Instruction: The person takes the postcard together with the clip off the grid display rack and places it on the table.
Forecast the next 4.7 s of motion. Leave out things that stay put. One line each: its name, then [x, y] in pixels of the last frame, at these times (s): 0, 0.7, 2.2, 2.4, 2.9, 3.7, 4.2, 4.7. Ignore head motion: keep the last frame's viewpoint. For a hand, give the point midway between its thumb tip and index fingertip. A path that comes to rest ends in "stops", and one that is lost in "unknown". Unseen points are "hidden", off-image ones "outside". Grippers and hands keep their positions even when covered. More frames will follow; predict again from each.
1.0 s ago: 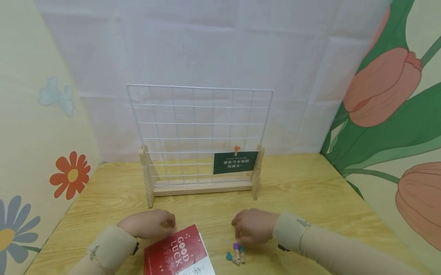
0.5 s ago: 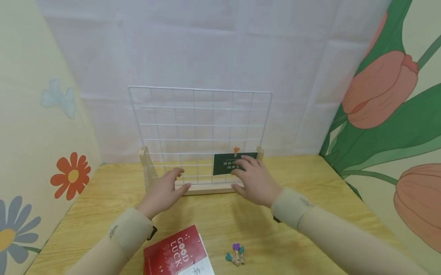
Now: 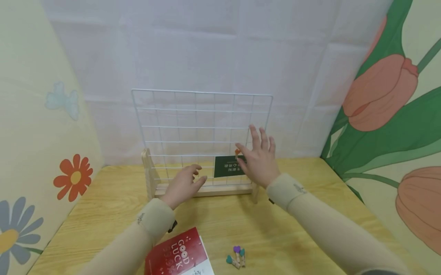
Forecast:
dark green postcard: [232, 166] [232, 166] [234, 167] [234, 166] [234, 166] [230, 170] [225, 172] [216, 179]
small wooden clip with orange top: [237, 154] [237, 153] [236, 154] [237, 153] [237, 154] [237, 154] [240, 155] [240, 169]
left hand: [196, 173] [208, 167] [210, 167] [209, 165] [209, 165] [206, 169] [199, 171] [189, 178]
right hand: [230, 152] [233, 152] [229, 151] [229, 151] [230, 154] [233, 153] [236, 155] [234, 168]

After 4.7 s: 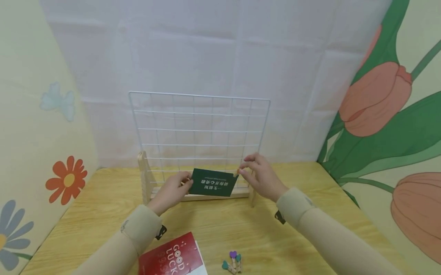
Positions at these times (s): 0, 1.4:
dark green postcard: [213, 183] [188, 231]
left hand: [185, 182] [159, 224]
right hand: [232, 172] [223, 237]

